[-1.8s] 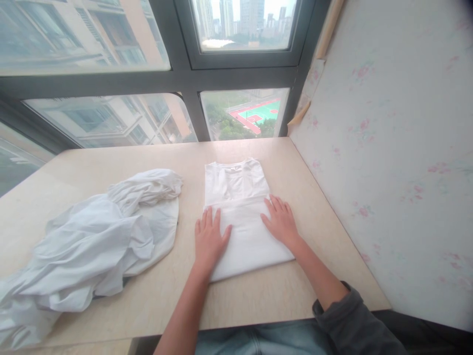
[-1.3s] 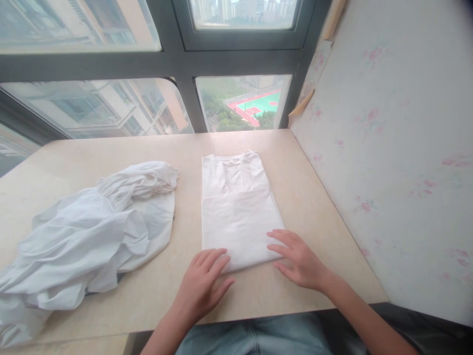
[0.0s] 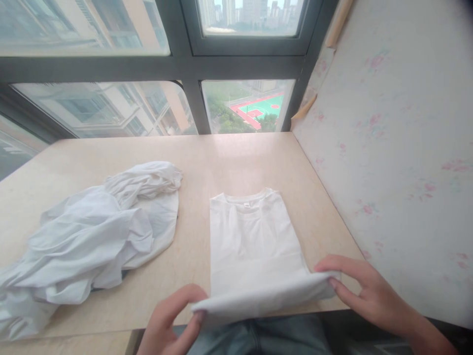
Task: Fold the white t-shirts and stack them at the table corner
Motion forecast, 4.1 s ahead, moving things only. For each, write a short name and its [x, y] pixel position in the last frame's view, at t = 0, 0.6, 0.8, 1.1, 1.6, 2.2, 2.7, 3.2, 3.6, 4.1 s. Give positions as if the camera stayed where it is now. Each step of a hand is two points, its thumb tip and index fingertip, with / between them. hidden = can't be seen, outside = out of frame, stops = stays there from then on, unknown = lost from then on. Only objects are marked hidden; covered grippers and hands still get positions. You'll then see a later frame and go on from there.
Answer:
plain white t-shirt: [257, 256] [251, 223] [250, 218] [249, 219] [249, 213] [282, 161] stops
left hand: [202, 300]/[205, 298] [215, 200]/[212, 190] [240, 215]/[240, 198] [249, 223]/[243, 204] [240, 213]/[232, 198] [225, 208]/[223, 197] [223, 209]/[224, 202] [231, 220]/[229, 207] [228, 228]/[227, 215] [144, 189]/[143, 184]
right hand: [331, 279]/[317, 271] [274, 191]/[272, 180] [264, 209]/[256, 197] [254, 216]/[251, 202] [258, 207]/[256, 194] [288, 159]/[284, 152] [267, 179]/[261, 171] [251, 211]/[243, 203] [246, 214]/[242, 203] [247, 214]/[243, 204]

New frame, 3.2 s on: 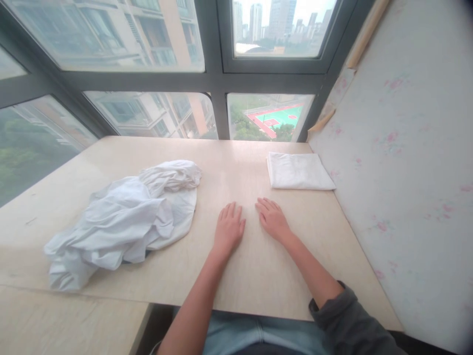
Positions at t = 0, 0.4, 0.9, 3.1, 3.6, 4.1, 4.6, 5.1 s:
white t-shirt with mouse print: [171, 176] [171, 176] [173, 176] [255, 232] [274, 262] [270, 263] [261, 263] [264, 268]
left hand: [242, 219]/[242, 207] [238, 226]/[239, 214] [171, 182]/[170, 177] [216, 173]/[217, 174] [200, 213]/[201, 208] [214, 236]/[221, 229] [163, 248]/[170, 233] [228, 225]/[232, 219]

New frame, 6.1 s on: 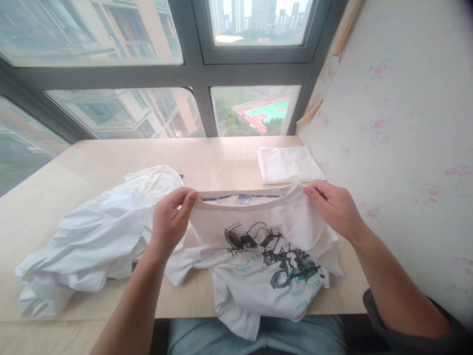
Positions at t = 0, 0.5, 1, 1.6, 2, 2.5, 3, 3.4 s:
white t-shirt with mouse print: [262, 256] [261, 267] [262, 272] [261, 272] [261, 272] [261, 272] [262, 270] [264, 270]
left hand: [196, 193]/[196, 203] [226, 255]/[226, 251] [223, 261]/[224, 257] [222, 251]/[223, 246] [222, 254]/[225, 248] [218, 243]/[220, 238] [208, 240]/[195, 244] [192, 231]/[193, 233]
right hand: [306, 188]/[303, 198] [296, 225]/[306, 235] [254, 257]/[251, 251] [256, 250]/[250, 243] [257, 242]/[256, 241] [260, 247]/[264, 249] [301, 234]/[303, 235] [312, 222]/[316, 229]

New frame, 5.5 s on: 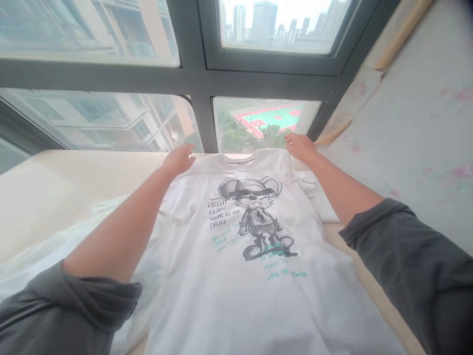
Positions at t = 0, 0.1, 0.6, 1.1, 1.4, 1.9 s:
white t-shirt with mouse print: [255, 242] [255, 245] [256, 267] [256, 267] [255, 278] [257, 278]
right hand: [281, 142]/[286, 139] [280, 152]/[283, 146] [349, 255]/[343, 242] outside/[397, 326] outside/[401, 342] outside/[416, 347]

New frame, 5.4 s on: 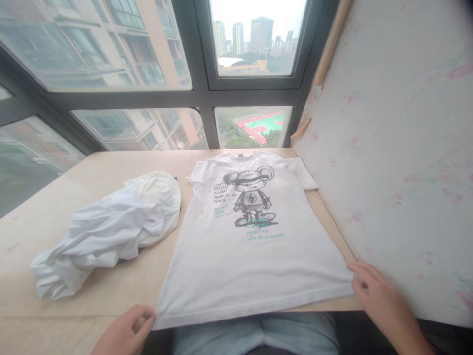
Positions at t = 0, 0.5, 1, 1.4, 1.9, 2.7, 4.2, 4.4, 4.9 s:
white t-shirt with mouse print: [253, 227] [249, 225] [245, 217] stops
left hand: [155, 312]/[154, 319] [193, 201]/[191, 196] [185, 185]/[185, 183] [183, 187]/[178, 183] [186, 184]/[183, 185] [187, 188]/[184, 187] [182, 189]/[187, 187] [184, 188]/[186, 190] [185, 192]/[187, 192]
right hand: [353, 278]/[344, 269] [241, 212]/[233, 213] [201, 165]/[197, 163] [185, 166]/[184, 166] [180, 166]/[180, 164] [198, 169]/[193, 171] [203, 165]/[203, 166] stops

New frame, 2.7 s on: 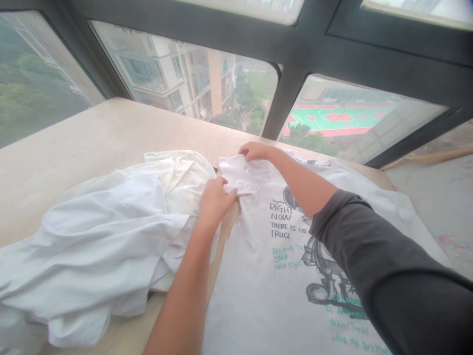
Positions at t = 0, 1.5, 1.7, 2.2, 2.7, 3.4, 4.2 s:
left hand: [234, 190]/[228, 185] [228, 192]/[234, 190] [233, 192]/[234, 195] [230, 196]/[231, 196] [233, 194]/[228, 204] [237, 187]/[231, 184] [235, 202]/[240, 187]
right hand: [249, 161]/[240, 160] [255, 156]/[252, 157] [255, 156]/[253, 157] [255, 153]/[254, 155] [219, 165]/[213, 165] [253, 144]/[246, 143] [258, 158]/[258, 152]

